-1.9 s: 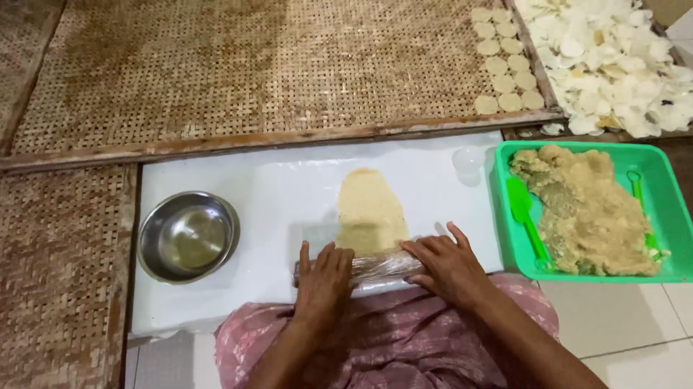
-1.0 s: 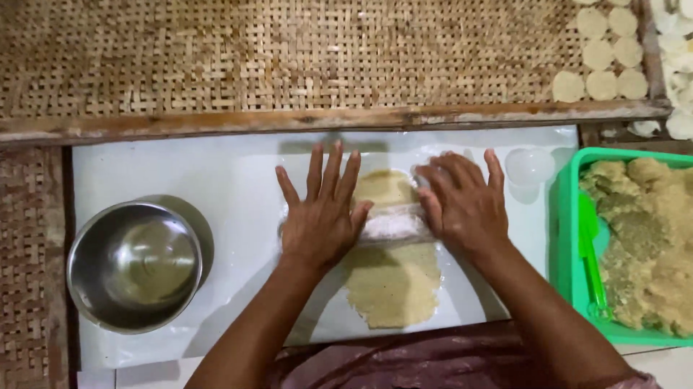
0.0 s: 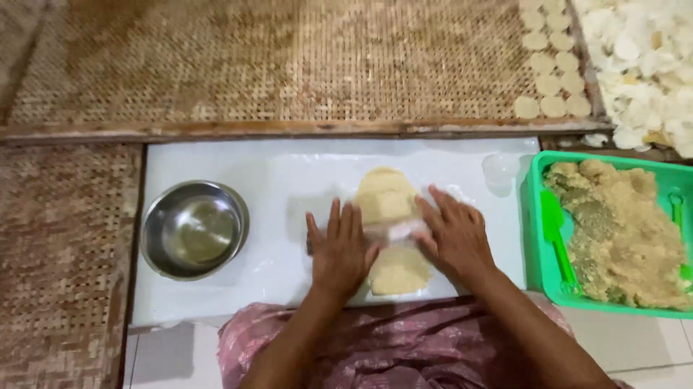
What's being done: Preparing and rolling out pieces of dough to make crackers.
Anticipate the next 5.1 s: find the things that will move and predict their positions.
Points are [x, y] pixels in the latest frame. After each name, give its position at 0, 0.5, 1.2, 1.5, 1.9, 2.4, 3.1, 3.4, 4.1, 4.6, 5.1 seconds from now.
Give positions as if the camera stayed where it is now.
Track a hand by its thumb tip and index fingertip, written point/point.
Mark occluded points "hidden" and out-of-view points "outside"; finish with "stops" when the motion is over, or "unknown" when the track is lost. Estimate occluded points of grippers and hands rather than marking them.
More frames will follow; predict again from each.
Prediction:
plastic-wrapped rolling pin: [388, 232] [391, 216] [387, 160] [383, 149] [384, 153] [384, 185] [388, 284] [387, 257] [388, 243] [384, 298] [390, 247]
left hand: [381, 244]/[358, 210] [361, 236]/[362, 202] [366, 144]/[359, 112] [359, 124]/[355, 93] [358, 124]/[351, 93] [358, 207]/[348, 171] [352, 279]/[353, 265] [377, 275]/[357, 223] [354, 207]/[353, 170] [349, 307]/[347, 278] [378, 262]/[358, 216]
right hand: [414, 233]/[417, 199] [420, 230]/[422, 193] [413, 133]/[413, 105] [409, 117]/[410, 89] [404, 117]/[408, 92] [406, 197]/[410, 158] [429, 304]/[424, 267] [409, 260]/[412, 222] [415, 208]/[417, 186] [420, 315]/[419, 278] [409, 262]/[420, 216]

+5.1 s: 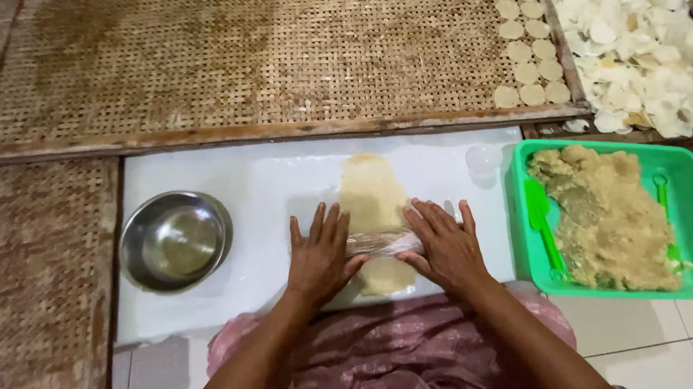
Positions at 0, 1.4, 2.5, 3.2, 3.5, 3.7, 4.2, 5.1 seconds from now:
plastic-wrapped rolling pin: [379, 243] [376, 245] [365, 154] [384, 211] [385, 215] [382, 215] [379, 216] [370, 188]
flattened sheet of dough: [376, 221] [376, 221] [376, 221] [376, 221] [387, 238] [388, 241] [381, 237] [381, 237]
left hand: [368, 259]/[345, 216] [346, 269]/[339, 231] [337, 133]/[332, 101] [357, 235]/[347, 203] [356, 238]/[350, 210] [356, 235]/[348, 208] [349, 237]/[347, 210] [355, 194]/[338, 158]
right hand: [398, 256]/[404, 210] [410, 255]/[403, 220] [382, 122]/[382, 96] [405, 181]/[401, 158] [373, 162]/[362, 147] [372, 163]/[370, 152] [396, 222]/[392, 190] [389, 187]/[388, 152]

